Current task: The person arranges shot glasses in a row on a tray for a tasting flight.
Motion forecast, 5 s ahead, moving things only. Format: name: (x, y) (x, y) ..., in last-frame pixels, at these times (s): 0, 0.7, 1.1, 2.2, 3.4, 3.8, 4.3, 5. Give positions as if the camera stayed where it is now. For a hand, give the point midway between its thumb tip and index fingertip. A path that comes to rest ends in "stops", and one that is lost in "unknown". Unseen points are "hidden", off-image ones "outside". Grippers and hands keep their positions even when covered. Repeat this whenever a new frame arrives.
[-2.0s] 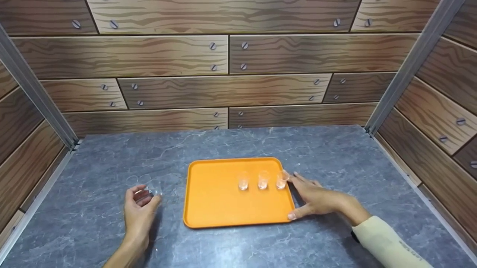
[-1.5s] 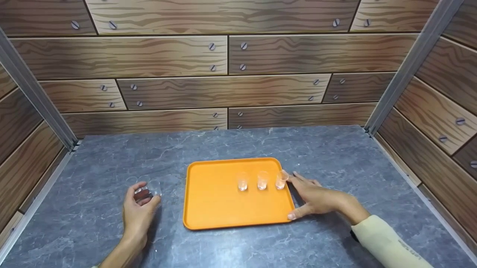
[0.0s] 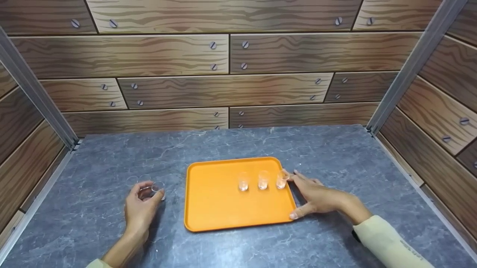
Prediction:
clear shot glass: (158, 192) (160, 192) (163, 194) (184, 186) (213, 187) (221, 186) (224, 184) (225, 183)
left hand: (168, 189) (170, 189) (174, 190) (194, 184) (224, 183) (231, 183) stops

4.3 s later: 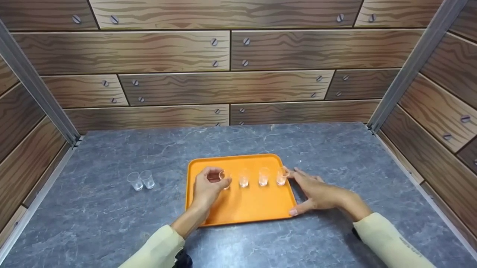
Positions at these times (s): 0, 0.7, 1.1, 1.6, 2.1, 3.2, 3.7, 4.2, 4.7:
left hand: (235, 178) (234, 178) (226, 176) (214, 175) (199, 180) (151, 193) (140, 187) (143, 180) (147, 182)

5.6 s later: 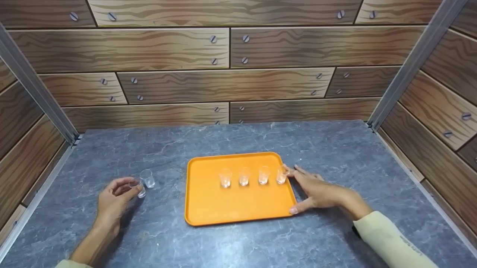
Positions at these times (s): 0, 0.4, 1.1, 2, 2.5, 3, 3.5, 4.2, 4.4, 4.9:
clear shot glass: (138, 188) (138, 191) (148, 193) (174, 189) (184, 185) (197, 181) (204, 181) (208, 181) stops
left hand: (149, 185) (150, 186) (159, 189) (185, 186) (196, 182) (208, 179) (215, 178) (219, 179) stops

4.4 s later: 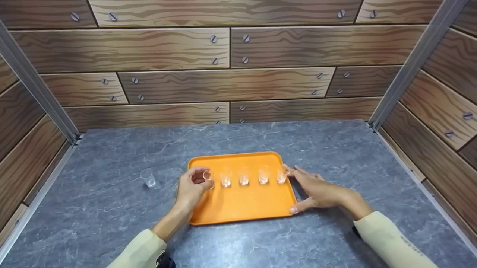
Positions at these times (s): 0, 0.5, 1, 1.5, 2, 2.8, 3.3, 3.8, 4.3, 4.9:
left hand: (220, 179) (221, 180) (216, 178) (207, 180) (195, 183) (160, 184) (154, 179) (156, 176) (159, 177) (160, 179)

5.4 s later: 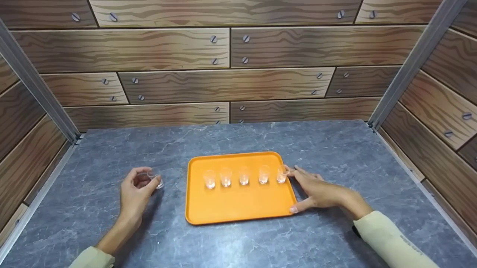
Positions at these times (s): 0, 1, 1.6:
clear shot glass: (156, 179) (180, 178) (189, 180)
left hand: (166, 177) (190, 178) (199, 178)

